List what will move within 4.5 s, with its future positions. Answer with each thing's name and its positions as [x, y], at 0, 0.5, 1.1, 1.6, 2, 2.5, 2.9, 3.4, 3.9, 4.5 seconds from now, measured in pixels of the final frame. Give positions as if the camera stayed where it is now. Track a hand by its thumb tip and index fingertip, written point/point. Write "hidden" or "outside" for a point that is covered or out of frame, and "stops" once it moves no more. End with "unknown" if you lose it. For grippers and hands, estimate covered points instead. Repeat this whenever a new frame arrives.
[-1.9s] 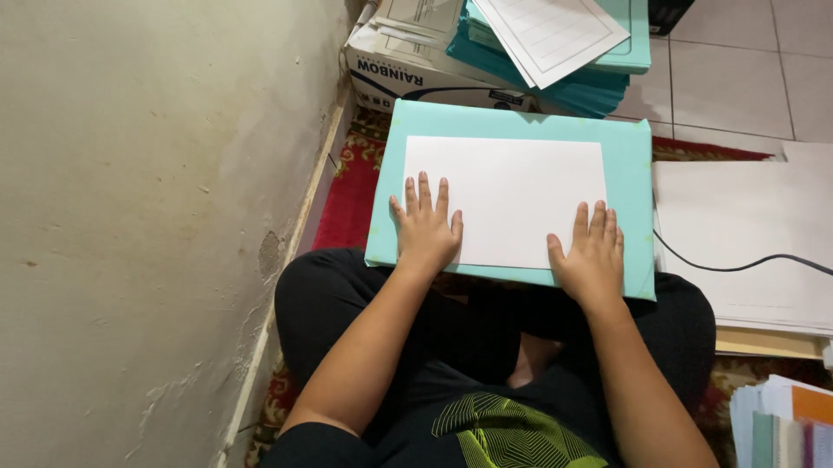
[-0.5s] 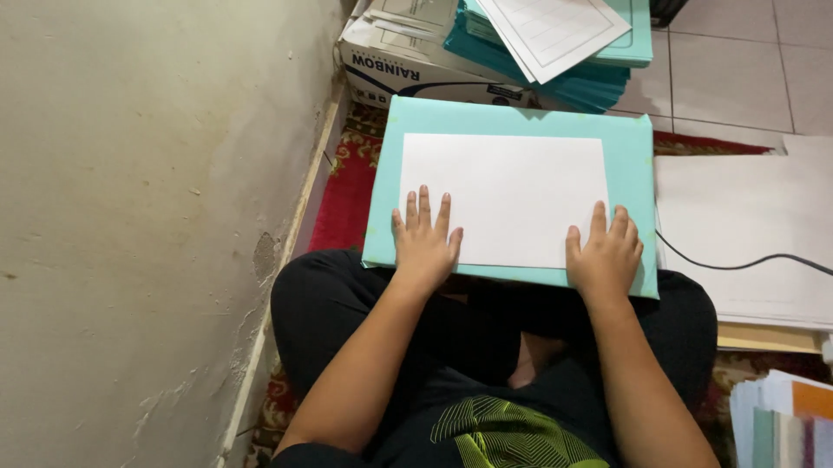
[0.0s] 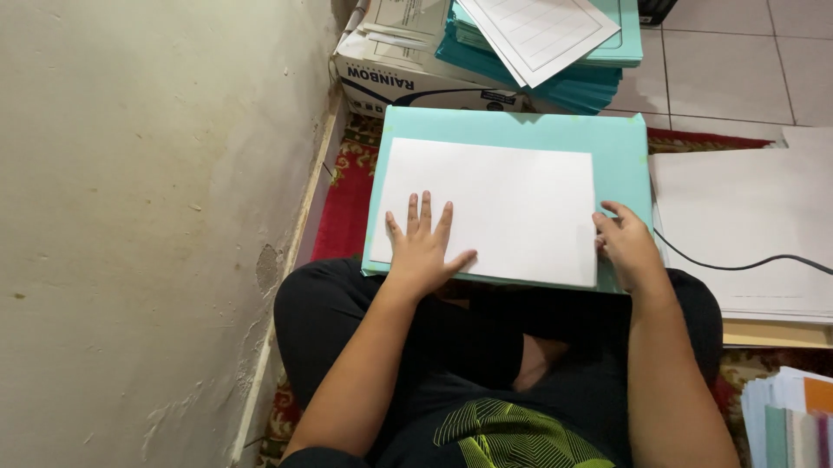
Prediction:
white printed folder: [487, 212] [469, 199] [497, 103] [561, 63] [570, 82] [523, 192] [519, 192] [495, 202] [535, 160] [549, 178]
stack of white printed folders: [539, 31] [539, 31] [539, 31] [611, 24] [538, 63] [449, 111] [446, 106] [504, 132] [518, 62] [547, 143]
left hand: [477, 252]/[448, 206] [456, 267]/[480, 224] [458, 142]/[474, 133] [504, 44]/[501, 46] [502, 54]/[491, 49] [514, 248]/[526, 261] [388, 119]/[365, 99] [394, 175]/[397, 188] [416, 180]/[409, 161] [419, 180]/[415, 160]
right hand: [597, 216]/[601, 205] [601, 201]/[578, 174] [567, 183]/[567, 169] [563, 208]/[549, 200] [612, 193]/[584, 170] [593, 202]/[597, 192] [599, 206]/[615, 187] [593, 207]/[608, 185] [627, 193]/[649, 174] [642, 194]/[658, 162]

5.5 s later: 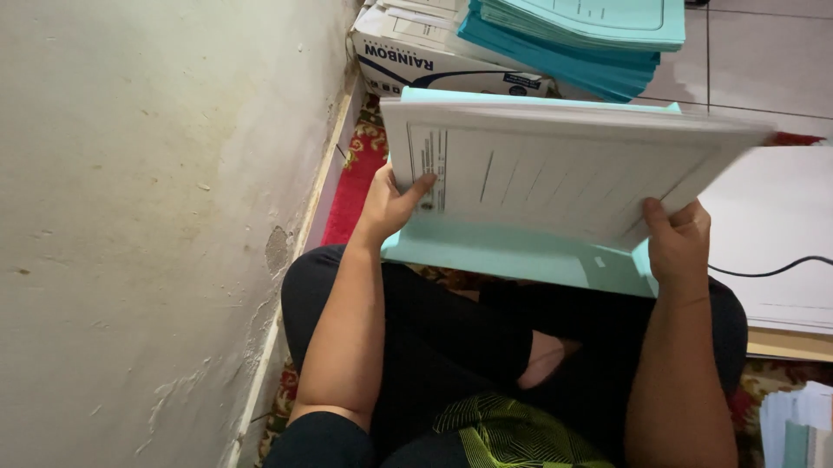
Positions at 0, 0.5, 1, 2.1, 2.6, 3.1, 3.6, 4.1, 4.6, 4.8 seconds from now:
white printed folder: [553, 175] [523, 197] [542, 126] [574, 2] [590, 27] stops
white folder sheet with flaps: [774, 237] [774, 237] [774, 237] [774, 237] [774, 237] [774, 237] outside outside outside [786, 110]
left hand: [433, 174]/[432, 162] [425, 178]/[427, 159] [408, 153]/[436, 154] [501, 157]/[503, 139] [503, 159]/[505, 137] [683, 208]/[691, 202] [691, 202]/[694, 202] [707, 192]/[700, 192] [804, 92]/[800, 107] [640, 29]/[636, 37]
right hand: [651, 201]/[675, 229] [634, 218]/[619, 202] [623, 203]/[622, 195] outside [625, 154]/[617, 137] [812, 298]/[816, 295] [687, 235]/[718, 226] [744, 218]/[746, 222] outside [725, 302]/[717, 298]

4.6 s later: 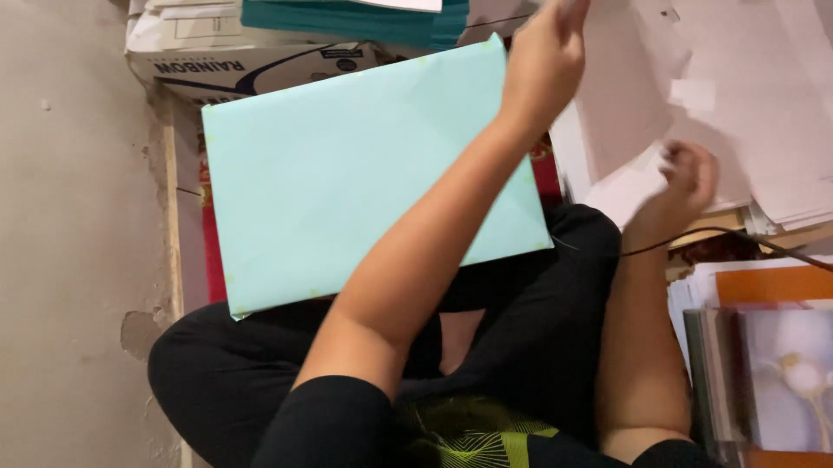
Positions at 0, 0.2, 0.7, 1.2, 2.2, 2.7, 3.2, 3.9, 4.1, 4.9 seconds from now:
white folder sheet with flaps: [677, 85] [488, 79] [282, 220] [255, 226] [244, 235] [227, 242] [239, 226] [244, 223] stops
left hand: [577, 5]/[584, 21] [325, 8]/[341, 12] [149, 228]/[164, 205] [188, 209]/[200, 206] [362, 249]/[364, 243] [365, 251]/[357, 242] [367, 242]/[361, 231] [347, 229]/[351, 220] [350, 231]/[353, 216] [336, 223]/[349, 220]
right hand: [689, 153]/[674, 148] [595, 234]/[587, 234] [489, 301]/[497, 255] [469, 254]/[470, 244] [451, 303]/[419, 272] [406, 244]/[422, 242] [378, 220]/[396, 207] [376, 222]/[396, 176] [357, 236]/[351, 192] [380, 216]/[404, 170]

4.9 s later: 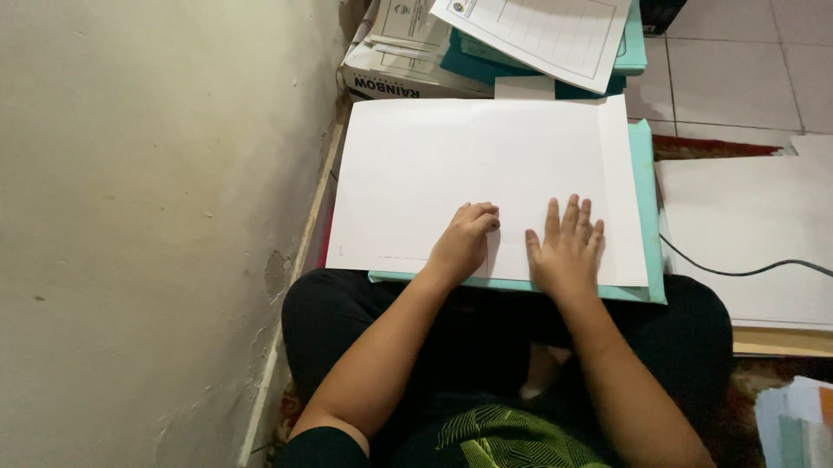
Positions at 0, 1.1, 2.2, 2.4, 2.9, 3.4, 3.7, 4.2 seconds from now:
white folder sheet with flaps: [487, 189] [485, 187] [485, 187] [479, 187] [464, 185] [453, 186] stops
left hand: [485, 228]/[497, 228] [489, 233]/[497, 230] [520, 289]/[526, 256] [517, 291]/[527, 256] [511, 279]/[532, 250] [517, 290]/[538, 263] [525, 287]/[548, 266] [526, 294]/[548, 277]
right hand: [524, 233]/[551, 203] [538, 223]/[567, 200] [622, 236]/[653, 210] [618, 240]/[623, 215] [576, 249]/[597, 216] [562, 241]/[562, 212] [554, 241]/[567, 209] [564, 234]/[574, 206]

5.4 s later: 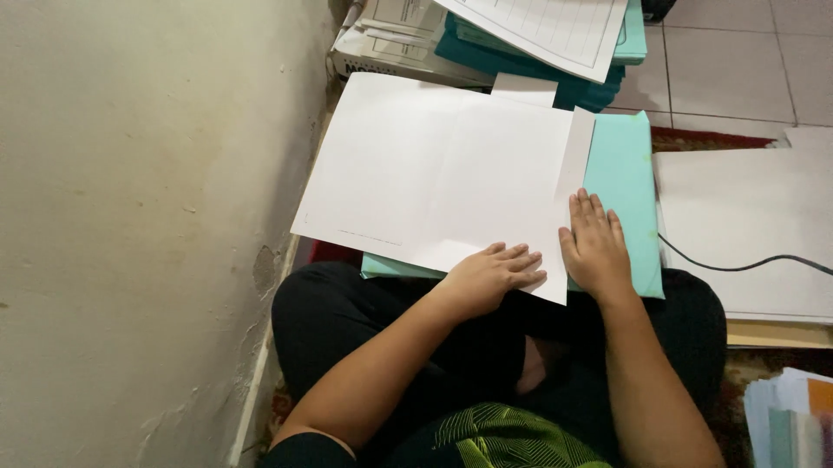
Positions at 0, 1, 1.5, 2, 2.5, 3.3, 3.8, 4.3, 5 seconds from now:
left hand: [512, 287]/[542, 274] [512, 284]/[546, 261] [508, 283]/[544, 263] [509, 285]/[545, 263] [512, 287]/[547, 261] [522, 291]/[548, 274] stops
right hand: [560, 228]/[572, 200] [550, 214]/[570, 187] [553, 204]/[573, 177] [549, 228]/[569, 199] [562, 145]/[583, 124] [550, 227]/[570, 197] [562, 158]/[581, 135] [546, 235]/[569, 204] [560, 161]/[582, 139]

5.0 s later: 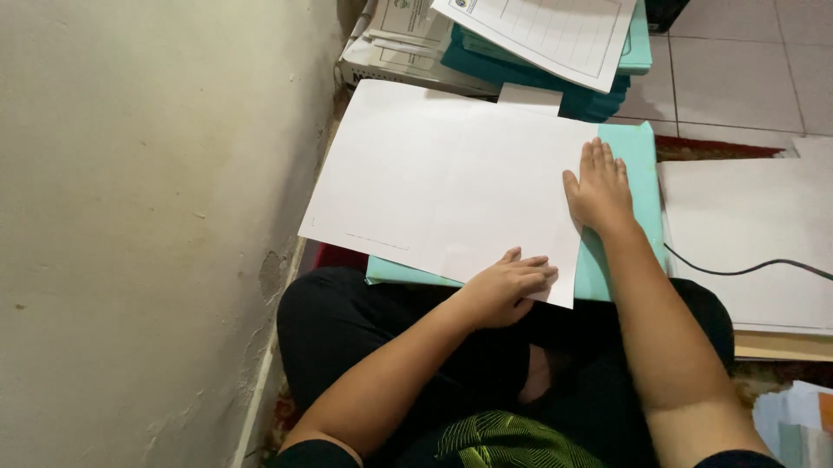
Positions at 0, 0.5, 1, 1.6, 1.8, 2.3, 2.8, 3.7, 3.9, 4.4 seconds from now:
white folder sheet with flaps: [453, 187] [450, 186] [453, 185] [448, 188] [447, 185] [453, 186] [452, 186] [552, 219] [561, 201] [513, 199]
left hand: [532, 300]/[544, 290] [529, 301]/[540, 291] [531, 299]/[543, 290] [532, 303]/[541, 292] [537, 298]/[543, 291] [538, 298]/[544, 289] [536, 294]/[569, 267] [447, 231]/[452, 227] [434, 166]/[442, 151] [404, 172]/[404, 163]
right hand: [565, 171]/[587, 149] [553, 251]/[574, 218] [565, 151]/[590, 129] [551, 245]/[575, 214] [554, 220]/[577, 192] [564, 150]/[587, 128] [580, 153]/[593, 138] [720, 222]/[674, 181] [724, 214]/[698, 173] [616, 194]/[626, 196]

